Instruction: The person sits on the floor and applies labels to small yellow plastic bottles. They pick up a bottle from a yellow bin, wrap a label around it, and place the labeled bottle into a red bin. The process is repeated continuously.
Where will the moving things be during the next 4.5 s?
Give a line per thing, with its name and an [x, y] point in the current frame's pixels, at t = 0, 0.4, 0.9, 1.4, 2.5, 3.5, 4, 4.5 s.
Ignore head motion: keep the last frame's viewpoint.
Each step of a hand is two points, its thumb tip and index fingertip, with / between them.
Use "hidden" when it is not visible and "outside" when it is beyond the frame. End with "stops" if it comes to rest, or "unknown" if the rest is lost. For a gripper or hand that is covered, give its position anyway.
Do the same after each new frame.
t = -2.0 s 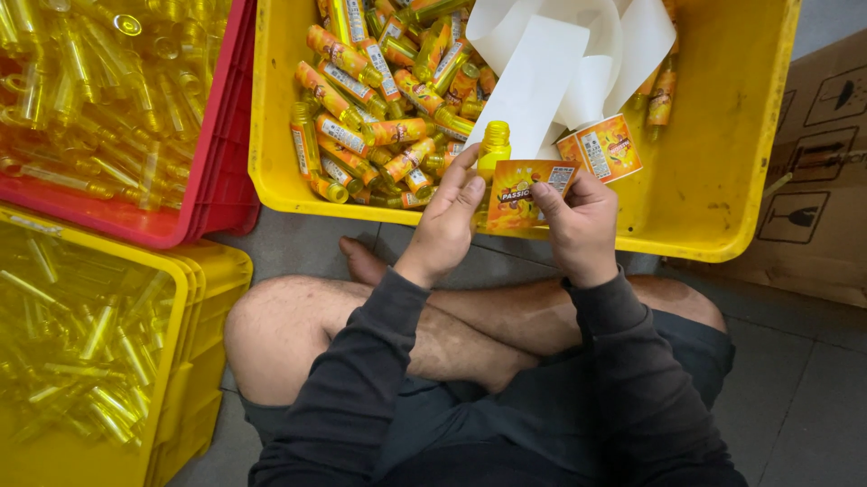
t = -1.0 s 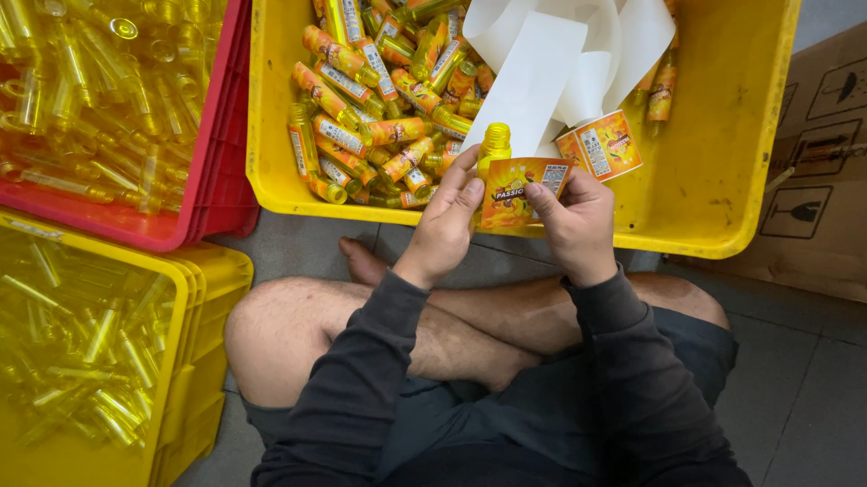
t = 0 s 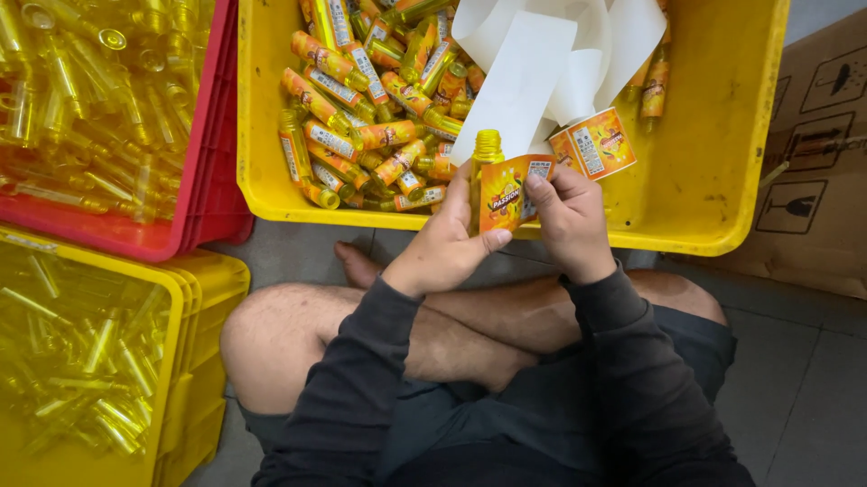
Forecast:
small yellow plastic bottle: [486, 181] [478, 205] [502, 198] [507, 199] [461, 181] [386, 102] stops
orange printed label: [512, 192] [497, 211] [509, 205] [511, 206] [472, 179] [380, 99] stops
orange printed label: hidden hidden hidden hidden hidden [527, 206] [519, 186] [537, 175]
white label backing strip: [545, 65] [545, 65] [545, 65] [545, 65] [545, 65] [562, 91] [553, 82] [550, 79]
left hand: [510, 237]/[492, 157] [432, 176]/[493, 192] [506, 230]/[508, 175] [503, 223]/[500, 175] [459, 194]/[446, 182] [512, 234]/[507, 207] [493, 195]/[478, 143] [502, 230]/[484, 182]
right hand: [533, 173]/[523, 192] [517, 189]/[513, 207] [529, 184]/[524, 210] [524, 193]/[525, 204] [537, 185]/[527, 172] [566, 178]/[608, 142] [486, 231]/[504, 187] [519, 226]/[568, 188]

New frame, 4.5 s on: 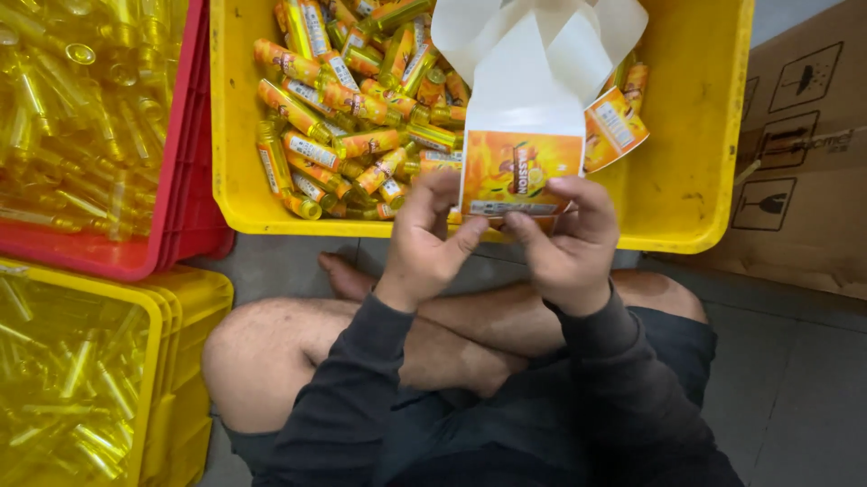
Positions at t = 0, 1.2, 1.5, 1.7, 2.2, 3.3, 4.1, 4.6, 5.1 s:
small yellow plastic bottle: hidden hidden hidden hidden hidden [67, 163] [485, 157] [486, 151] [495, 153]
orange printed label: [522, 173] [488, 194] [673, 126] [734, 163] [207, 189] [234, 147] [545, 175] [530, 180] [532, 178]
white label backing strip: [531, 74] [531, 92] [531, 91] [551, 65] stops
left hand: [488, 230]/[468, 182] [489, 224]/[513, 216] [445, 194]/[447, 146] [440, 193]/[403, 149] [126, 238]/[125, 201] [89, 183]/[79, 165] [485, 168]/[488, 138] [471, 162]/[481, 123] [467, 163]/[485, 128]
right hand: [505, 225]/[553, 185] [515, 207]/[498, 203] [718, 141]/[711, 121] [663, 209]/[680, 182] [302, 235]/[262, 121] [241, 156]/[241, 139] [547, 176]/[549, 168] [529, 180]/[532, 168] [529, 179]/[534, 167]

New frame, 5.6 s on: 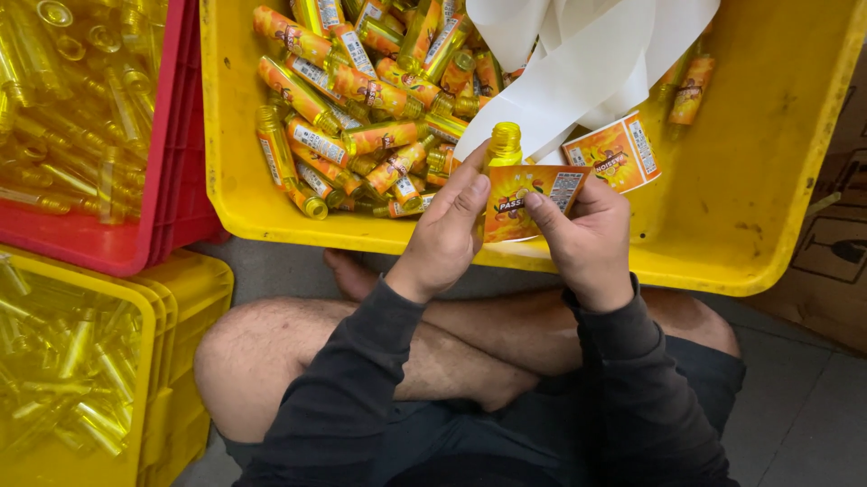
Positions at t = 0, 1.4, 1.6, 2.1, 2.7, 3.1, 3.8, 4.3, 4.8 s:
small yellow plastic bottle: [500, 173] [500, 183] [497, 182] [502, 198] [514, 210] [527, 220] [535, 208] [513, 201] [498, 212]
orange printed label: [532, 202] [526, 196] [525, 195] [523, 208] [526, 215] [526, 228] [527, 218] [512, 206] [500, 211]
left hand: [473, 185]/[495, 139] [521, 241]/[501, 139] [515, 243]/[491, 137] [500, 211]/[507, 150] [524, 236]/[533, 166] [517, 257]/[517, 206] [515, 231]/[532, 193] [520, 217]/[517, 173] [493, 224]/[483, 201]
right hand: [532, 203]/[535, 186] [561, 180]/[542, 172] [563, 176]/[551, 200] [557, 177]/[550, 203] [555, 188]/[553, 219] [551, 199]/[551, 231] [550, 192]/[548, 227] [509, 216]/[526, 180] [507, 225]/[514, 189]

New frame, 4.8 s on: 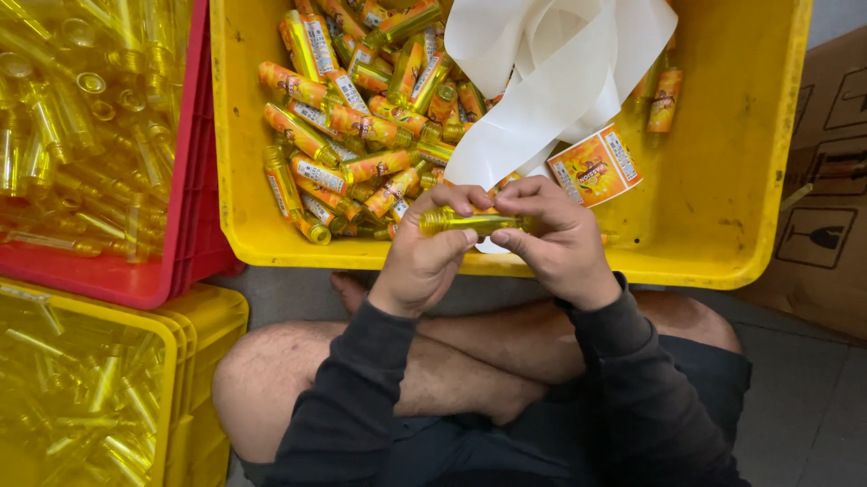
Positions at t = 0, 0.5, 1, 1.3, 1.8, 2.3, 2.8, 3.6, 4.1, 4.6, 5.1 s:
small yellow plastic bottle: [474, 222] [378, 126] [415, 139] [438, 147] stops
orange printed label: [484, 225] [370, 123] hidden hidden hidden hidden hidden hidden hidden hidden hidden
small yellow plastic bottle: hidden hidden hidden hidden hidden hidden hidden hidden [107, 196] [445, 145] [495, 163]
orange printed label: hidden hidden [506, 198] [531, 171] [496, 211] [634, 161] [430, 205] [85, 188] [258, 182] [552, 179] [550, 194]
white label backing strip: [553, 81] [553, 81] [531, 91] [552, 76] [536, 92] [539, 96] [571, 69] stops
left hand: [478, 237]/[466, 215] [452, 187]/[420, 136] [471, 237]/[475, 174] [492, 236]/[495, 219] [486, 240]/[508, 225] [473, 217]/[476, 178] [397, 221]/[362, 165] [120, 235]/[105, 224] [132, 221]/[110, 197] [456, 168]/[450, 133] [479, 176]/[479, 135]
right hand: [492, 238]/[495, 204] [465, 246]/[486, 200] [514, 234]/[525, 198] [557, 208]/[602, 143] [488, 224]/[491, 201] [681, 166]/[667, 161] [472, 245]/[523, 170] [92, 191]/[112, 197] [263, 199]/[290, 218] [561, 188]/[554, 173] [556, 189]/[549, 195]

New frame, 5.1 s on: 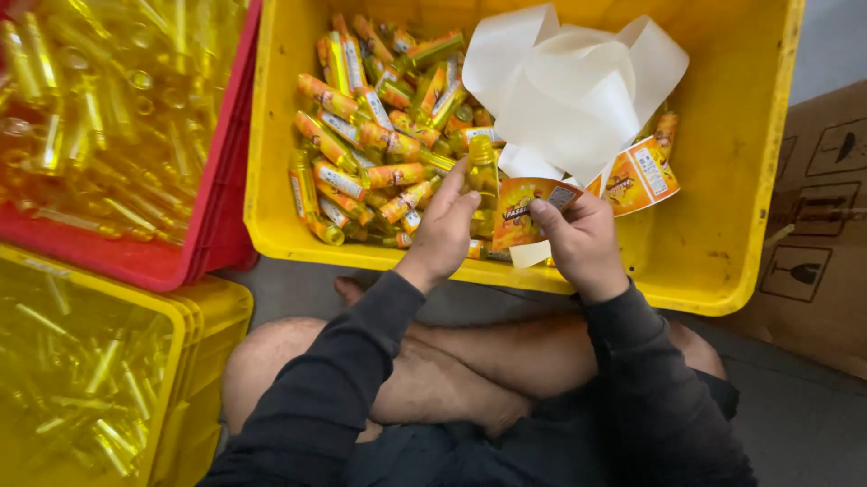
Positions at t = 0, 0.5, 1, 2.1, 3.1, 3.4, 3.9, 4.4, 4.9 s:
small yellow plastic bottle: [482, 183] [471, 186] [473, 185] [477, 188] [478, 199] [474, 199] [499, 207] [509, 203] [495, 202]
orange printed label: [532, 212] [513, 212] [505, 211] [502, 208] [504, 211] [501, 213] [509, 218] [510, 213] [498, 210]
left hand: [467, 194]/[469, 156] [459, 181]/[482, 151] [460, 179]/[483, 148] [470, 190]/[489, 155] [474, 189]/[499, 166] [460, 186]/[497, 155] [509, 236]/[507, 203] [505, 223]/[511, 197] [506, 216]/[505, 187]
right hand: [537, 208]/[532, 213] [529, 198]/[520, 210] [520, 201]/[514, 212] [516, 200]/[511, 201] [539, 187]/[530, 202] [535, 190]/[528, 205] [541, 190]/[536, 205] [537, 187]/[533, 207] [500, 204]/[516, 191]

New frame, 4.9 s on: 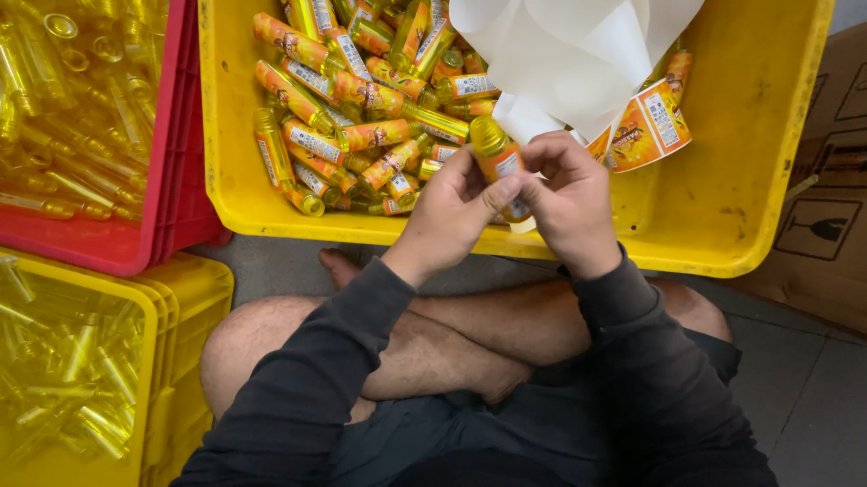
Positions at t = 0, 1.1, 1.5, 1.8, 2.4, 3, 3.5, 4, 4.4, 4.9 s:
small yellow plastic bottle: [503, 170] [394, 107] [378, 91] stops
orange printed label: [507, 180] [413, 115] [374, 87] stops
orange printed label: hidden hidden [540, 164] [530, 169] [500, 171] [567, 185] [443, 268] [492, 181] [504, 174] [490, 159]
white label backing strip: [569, 54] [569, 60] [565, 63] [559, 66] [553, 82] [541, 97] [507, 64] [549, 99] stops
roll of orange labels: [646, 129] [646, 129] [646, 129] [646, 129] [646, 129] [646, 129] [646, 129] [646, 129] [629, 135] [617, 156]
left hand: [516, 188]/[512, 153] [471, 161]/[467, 107] [504, 220]/[516, 145] [500, 201]/[509, 160] [488, 201]/[506, 136] [461, 167]/[446, 110] [383, 102]/[346, 69] [495, 214]/[494, 134] [483, 177]/[479, 137] [471, 164]/[461, 125]
right hand: [507, 173]/[524, 157] [564, 178]/[569, 145] [510, 172]/[499, 165] [500, 189]/[523, 165] [509, 186]/[504, 175] [576, 185]/[577, 168] [473, 275]/[474, 248] [534, 182]/[533, 182] [660, 166]/[642, 87] [660, 191]/[658, 109]

